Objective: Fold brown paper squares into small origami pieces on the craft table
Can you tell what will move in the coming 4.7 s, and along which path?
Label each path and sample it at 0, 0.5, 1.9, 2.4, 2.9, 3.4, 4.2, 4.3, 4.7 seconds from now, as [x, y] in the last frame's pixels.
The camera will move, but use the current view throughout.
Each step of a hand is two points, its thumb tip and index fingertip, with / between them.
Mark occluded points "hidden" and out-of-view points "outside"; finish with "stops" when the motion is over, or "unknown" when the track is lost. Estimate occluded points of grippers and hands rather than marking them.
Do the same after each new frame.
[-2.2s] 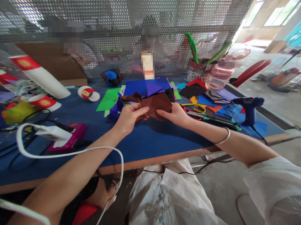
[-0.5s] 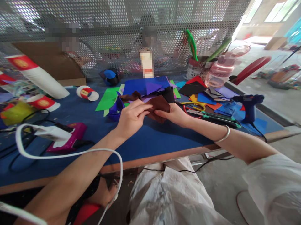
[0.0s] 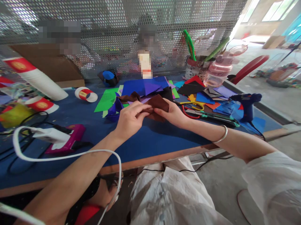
brown origami paper: [156, 106] [155, 117] [148, 107] [149, 113] [147, 114] [144, 112] [148, 114] stops
left hand: [148, 111]/[151, 108] [148, 112]/[151, 100] [149, 108]/[150, 106] [149, 113]/[150, 107] [149, 112]/[149, 110] [151, 114]/[148, 111] [157, 114]/[154, 109] [155, 112]/[154, 108] [154, 113]/[154, 111]
right hand: [153, 111]/[151, 104] [152, 115]/[147, 114] [151, 115]/[153, 117] [155, 117]/[157, 119] [155, 116]/[154, 115] [152, 120]/[151, 118] [155, 113]/[155, 115] [155, 112]/[152, 112] [153, 115]/[157, 120]

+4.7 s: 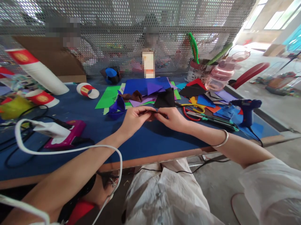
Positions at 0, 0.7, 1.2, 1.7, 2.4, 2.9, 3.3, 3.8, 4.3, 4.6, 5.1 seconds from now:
brown origami paper: [151, 114] [152, 114] [153, 111] [153, 113] [151, 106] [155, 111] [154, 114] [156, 114] [156, 107] [156, 106] [140, 95]
left hand: [156, 113]/[156, 111] [154, 115]/[157, 118] [156, 112]/[151, 123] [153, 112]/[151, 120] [149, 108]/[147, 117] [152, 113]/[150, 120] [153, 117]/[151, 123] [155, 117]/[154, 123] [151, 113]/[149, 121] [152, 112]/[150, 121] [138, 97]/[137, 109]
right hand: [155, 115]/[158, 120] [155, 118]/[159, 124] [156, 114]/[161, 121] [156, 115]/[159, 122] [158, 110]/[159, 118] [160, 114]/[157, 117] [158, 113]/[154, 113] [157, 113]/[156, 114] [157, 110]/[157, 113] [158, 108]/[157, 111] [159, 108]/[155, 104]

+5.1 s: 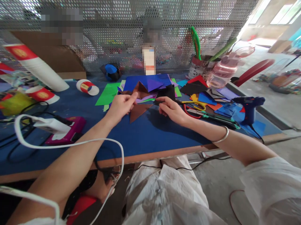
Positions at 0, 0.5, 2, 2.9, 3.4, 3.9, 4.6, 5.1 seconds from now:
brown origami paper: [140, 91] [136, 95] stops
brown origami paper: [138, 111] [139, 113] [148, 107] [149, 113] [147, 116] [152, 126] stops
left hand: [138, 94]/[137, 106] [142, 113]/[137, 106] [146, 98]/[155, 101] [152, 107]/[148, 102] [153, 110]/[151, 105] [155, 117]/[157, 113] [145, 129]/[151, 127] [141, 124]/[142, 124]
right hand: [159, 105]/[155, 101] [159, 107]/[154, 104] [151, 121]/[150, 101] [162, 108]/[150, 97] [157, 120]/[148, 119] [156, 126]/[156, 128] [155, 129]/[154, 126] [152, 121]/[157, 123]

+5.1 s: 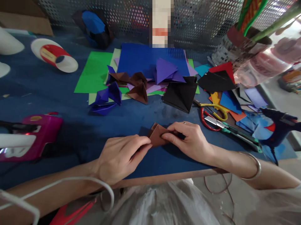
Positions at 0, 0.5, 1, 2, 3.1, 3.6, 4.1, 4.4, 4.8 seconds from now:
brown origami paper: [157, 136] [157, 134] [158, 133] [158, 133] [158, 133] [160, 133] [162, 133] [163, 133] [164, 134]
left hand: [148, 142]/[149, 143] [148, 145]/[153, 140] [145, 154]/[160, 143] [154, 152]/[161, 142] [155, 153]/[160, 142] [154, 153]/[160, 140] [153, 152]/[159, 141] [154, 151]/[160, 140] [154, 153]/[161, 142]
right hand: [162, 135]/[166, 135] [161, 131]/[167, 134] [161, 129]/[166, 133] [160, 129]/[166, 132] [160, 129]/[164, 126] [162, 132]/[167, 122] [168, 134]/[173, 118] [176, 133]/[178, 119] [192, 133]/[180, 125]

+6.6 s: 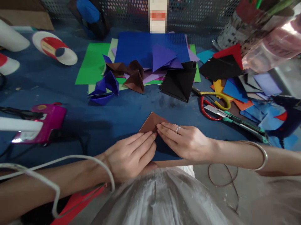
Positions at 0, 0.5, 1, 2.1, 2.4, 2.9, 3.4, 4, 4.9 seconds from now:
brown origami paper: [152, 124] [153, 123] [153, 125] [153, 128] [151, 127] [154, 126] [151, 130] [154, 129] [153, 134]
left hand: [157, 161]/[156, 144] [158, 157]/[155, 145] [145, 162]/[143, 148] [140, 128]/[139, 128] [146, 108]/[146, 104] [153, 142]/[161, 108] [142, 130]/[143, 130] [141, 134]/[154, 130] [148, 146]/[149, 141]
right hand: [168, 140]/[159, 133] [167, 142]/[160, 136] [173, 140]/[169, 137] [163, 118]/[159, 108] [160, 123]/[153, 116] [168, 127]/[162, 136] [170, 126]/[166, 134] [169, 127]/[167, 132] [165, 146]/[165, 143]

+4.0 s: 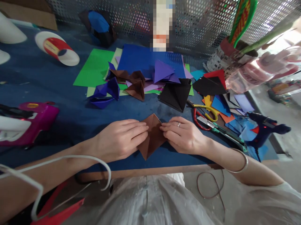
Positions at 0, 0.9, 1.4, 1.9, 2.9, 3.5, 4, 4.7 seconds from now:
left hand: [139, 140]/[151, 137] [146, 153]/[146, 147] [137, 135]/[135, 132] [137, 139]/[143, 137] [149, 156]/[155, 141] stops
right hand: [166, 135]/[164, 139] [163, 153]/[162, 150] [158, 131]/[163, 132] [158, 130]/[161, 132] [157, 128]/[162, 131] [158, 128]/[162, 132] [156, 128]/[163, 130] [157, 126]/[163, 128]

